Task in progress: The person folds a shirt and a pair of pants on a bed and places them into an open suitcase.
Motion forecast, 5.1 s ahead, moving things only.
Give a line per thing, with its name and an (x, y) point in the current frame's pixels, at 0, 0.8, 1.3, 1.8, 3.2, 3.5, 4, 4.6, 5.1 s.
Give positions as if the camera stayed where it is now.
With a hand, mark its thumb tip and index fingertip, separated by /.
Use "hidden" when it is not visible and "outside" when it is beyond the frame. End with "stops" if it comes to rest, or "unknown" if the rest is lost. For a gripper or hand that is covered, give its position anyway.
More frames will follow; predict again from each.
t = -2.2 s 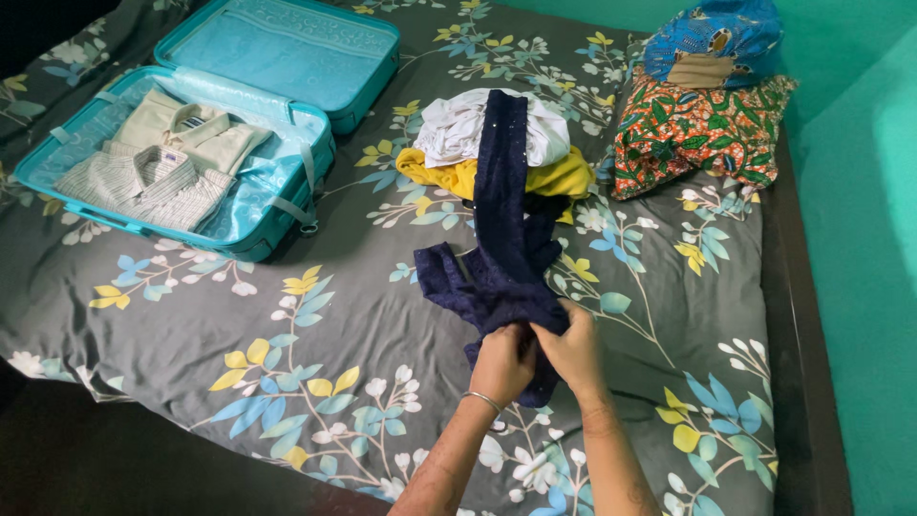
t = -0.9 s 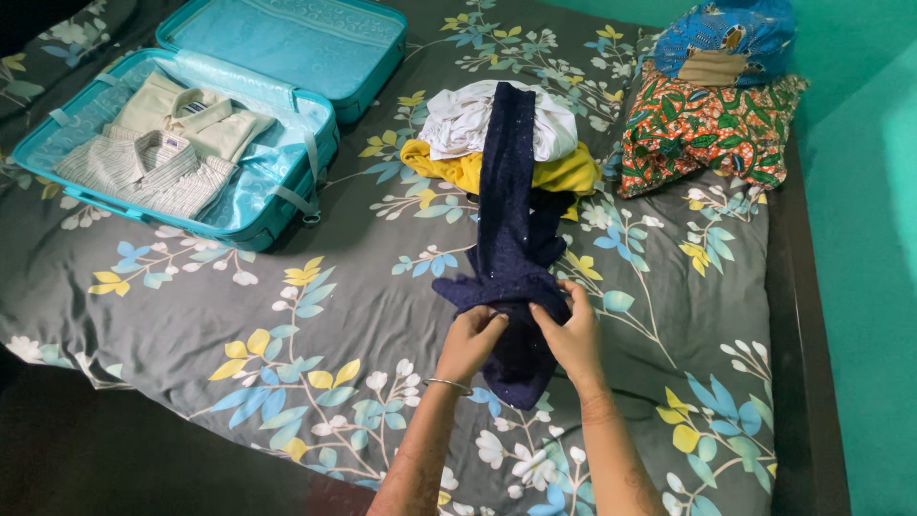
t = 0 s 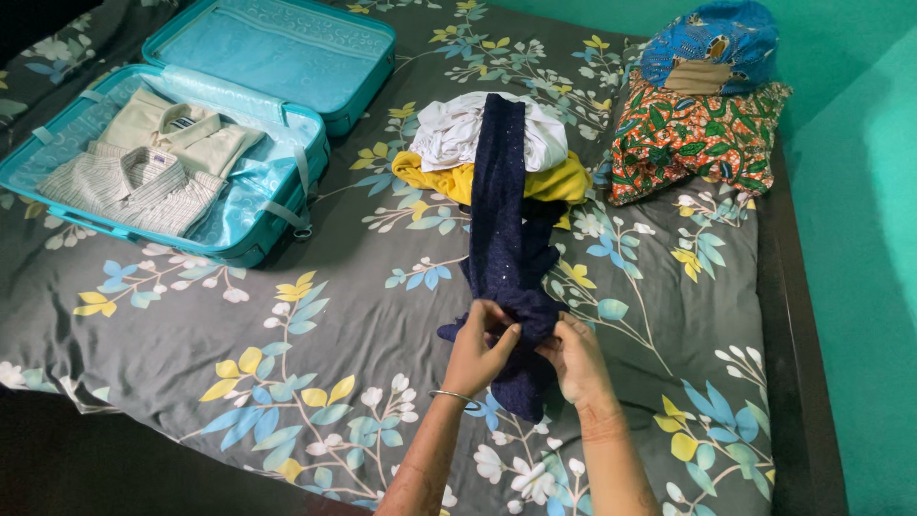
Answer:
left hand: (518, 322)/(504, 318) (527, 347)/(519, 325) (518, 332)/(516, 328) (514, 314)/(511, 307) (517, 316)/(501, 313) (518, 314)/(504, 308) (516, 320)/(502, 318) (491, 310)/(502, 317) (506, 331)/(497, 310)
right hand: (550, 321)/(537, 316) (562, 343)/(544, 318) (540, 331)/(554, 313) (529, 321)/(525, 326) (552, 317)/(558, 311) (525, 340)/(528, 317) (552, 334)/(553, 323) (525, 348)/(533, 326) (563, 318)/(551, 309)

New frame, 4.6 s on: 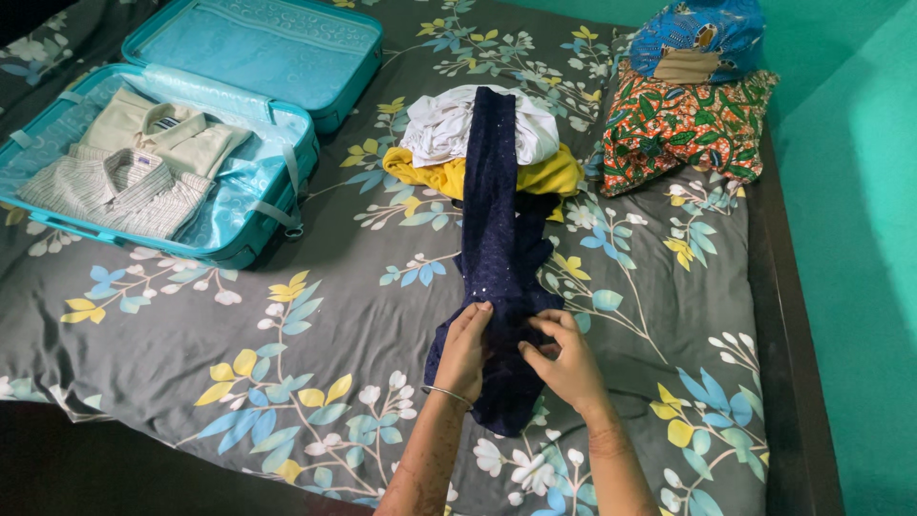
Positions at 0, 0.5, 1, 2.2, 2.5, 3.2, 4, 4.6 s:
left hand: (487, 307)/(498, 314) (503, 328)/(493, 307) (523, 347)/(517, 320) (500, 330)/(507, 326) (500, 344)/(513, 324) (511, 349)/(510, 330) (511, 329)/(509, 324) (504, 325)/(493, 327)
right hand: (522, 344)/(529, 321) (558, 313)/(547, 304) (563, 313)/(548, 304) (535, 329)/(532, 321) (540, 324)/(536, 317) (559, 346)/(564, 319) (529, 354)/(535, 326) (551, 328)/(540, 326)

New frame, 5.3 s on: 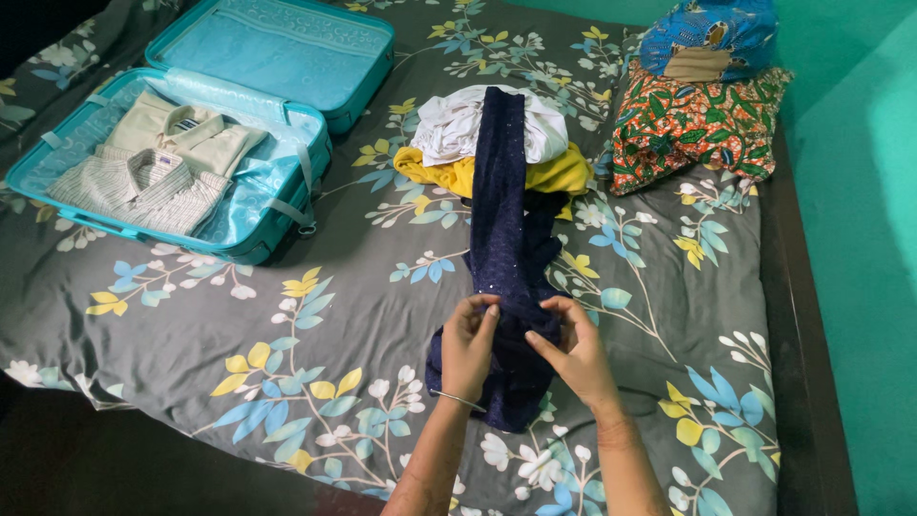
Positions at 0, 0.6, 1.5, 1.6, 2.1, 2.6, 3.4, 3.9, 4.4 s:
left hand: (495, 308)/(498, 300) (497, 321)/(513, 309) (528, 340)/(523, 307) (527, 342)/(524, 316) (512, 332)/(514, 315) (496, 336)/(510, 325) (510, 323)/(510, 321) (515, 346)/(507, 320) (501, 328)/(501, 307)
right hand: (532, 332)/(540, 316) (528, 336)/(526, 314) (561, 313)/(566, 299) (562, 313)/(567, 300) (547, 316)/(544, 301) (530, 322)/(537, 317) (536, 327)/(532, 323) (550, 321)/(547, 313) (541, 348)/(537, 328)

